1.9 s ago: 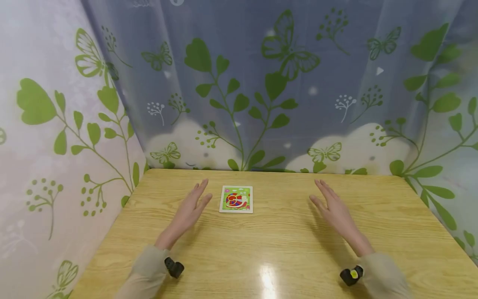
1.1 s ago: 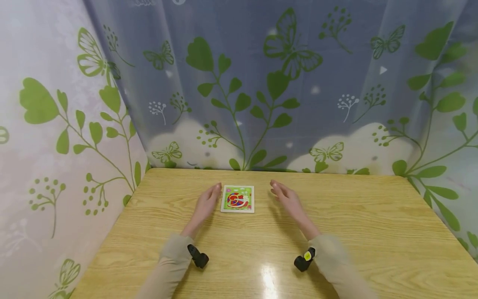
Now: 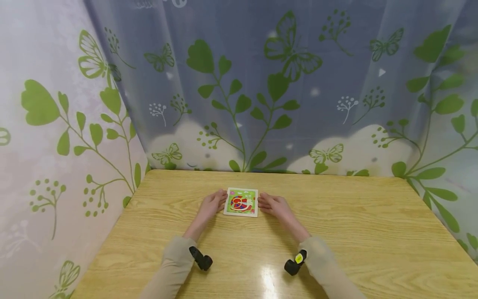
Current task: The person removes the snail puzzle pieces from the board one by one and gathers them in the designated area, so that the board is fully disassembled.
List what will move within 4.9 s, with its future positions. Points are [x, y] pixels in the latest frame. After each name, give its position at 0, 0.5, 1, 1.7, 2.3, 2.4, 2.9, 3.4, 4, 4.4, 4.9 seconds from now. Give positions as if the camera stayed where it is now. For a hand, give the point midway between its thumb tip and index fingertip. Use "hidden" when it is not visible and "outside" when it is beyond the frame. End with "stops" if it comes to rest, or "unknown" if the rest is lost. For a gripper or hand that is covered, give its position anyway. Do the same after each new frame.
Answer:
square wooden snail puzzle board: [241, 202] [249, 204] [256, 206] [267, 210] [272, 215] [273, 216] [274, 222] [274, 226] stops
green corner puzzle piece: [251, 195] [259, 196] [265, 198] [276, 201] [280, 206] [281, 206] [282, 213] [284, 217] stops
green edge puzzle piece with red tab: [243, 194] [250, 196] [257, 198] [267, 201] [271, 205] [272, 206] [273, 212] [274, 217] stops
green puzzle piece with pink flower: [234, 194] [241, 196] [248, 197] [257, 201] [261, 205] [262, 206] [262, 212] [263, 217] stops
left hand: [225, 189] [231, 190] [239, 192] [248, 195] [251, 200] [251, 200] [251, 206] [252, 210] [252, 211] [247, 203] [252, 194]
right hand: [262, 192] [268, 194] [275, 196] [286, 199] [292, 204] [293, 205] [294, 210] [295, 215] [295, 215] [293, 217] [281, 234]

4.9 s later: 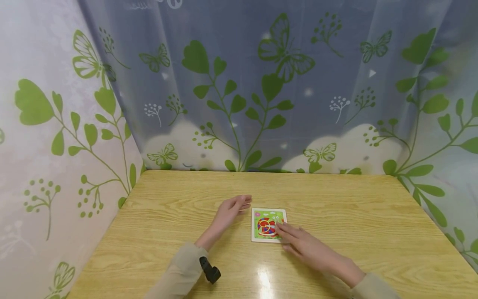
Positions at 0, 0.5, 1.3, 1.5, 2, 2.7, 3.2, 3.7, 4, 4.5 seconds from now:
left hand: [248, 193] [267, 194] [281, 205] [282, 206] [282, 207] [284, 206] [277, 210] stops

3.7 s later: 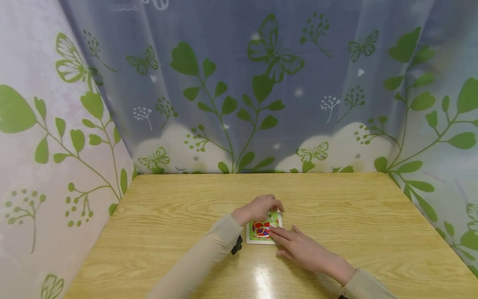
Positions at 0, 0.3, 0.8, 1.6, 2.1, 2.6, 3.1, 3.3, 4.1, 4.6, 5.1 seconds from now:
green corner puzzle piece: [273, 216] [274, 217] [275, 218] [244, 204] [222, 202] [216, 204] stops
left hand: [271, 210] [272, 210] [274, 212] [244, 197] [223, 194] [219, 199] [219, 198] [222, 193] [252, 194] [266, 205] [267, 211]

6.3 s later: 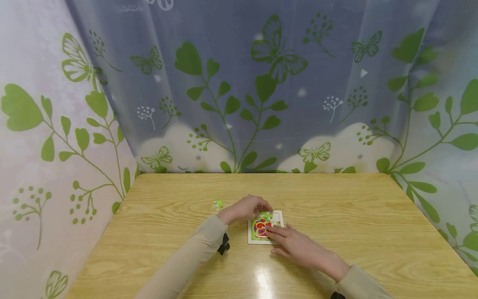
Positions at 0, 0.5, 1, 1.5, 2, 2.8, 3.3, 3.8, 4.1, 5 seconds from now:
green edge puzzle piece with red tab: [267, 217] [267, 216] [266, 216] [265, 215] [265, 216] [266, 216] [264, 216] [264, 213] [255, 205] [203, 202]
left hand: [263, 210] [263, 210] [261, 211] [260, 211] [261, 211] [261, 209] [261, 210] [263, 205] [254, 199] [205, 194]

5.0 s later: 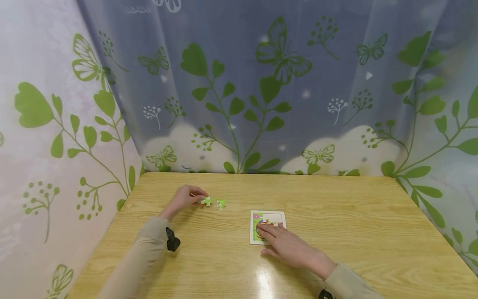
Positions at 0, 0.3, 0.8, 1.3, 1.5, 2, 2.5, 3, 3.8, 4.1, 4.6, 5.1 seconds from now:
green puzzle piece with pink flower: [258, 217] [258, 217] [258, 217] [258, 217] [258, 217] [258, 217] [258, 217] [258, 215] [258, 215] [249, 213] [223, 203] [194, 200]
left hand: [208, 194] [205, 197] [204, 197] [221, 188] [235, 189] [255, 203] [260, 213] [260, 212] [260, 208] [251, 203] [224, 194] [198, 192]

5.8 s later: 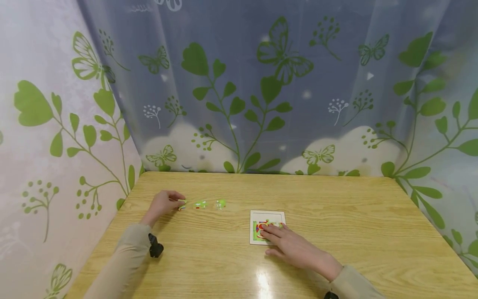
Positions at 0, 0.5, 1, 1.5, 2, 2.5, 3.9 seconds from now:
left hand: [188, 199] [188, 195] [205, 184] [233, 185] [263, 194] [279, 210] [277, 217]
right hand: [262, 238] [262, 237] [262, 236] [270, 239] [276, 243] stops

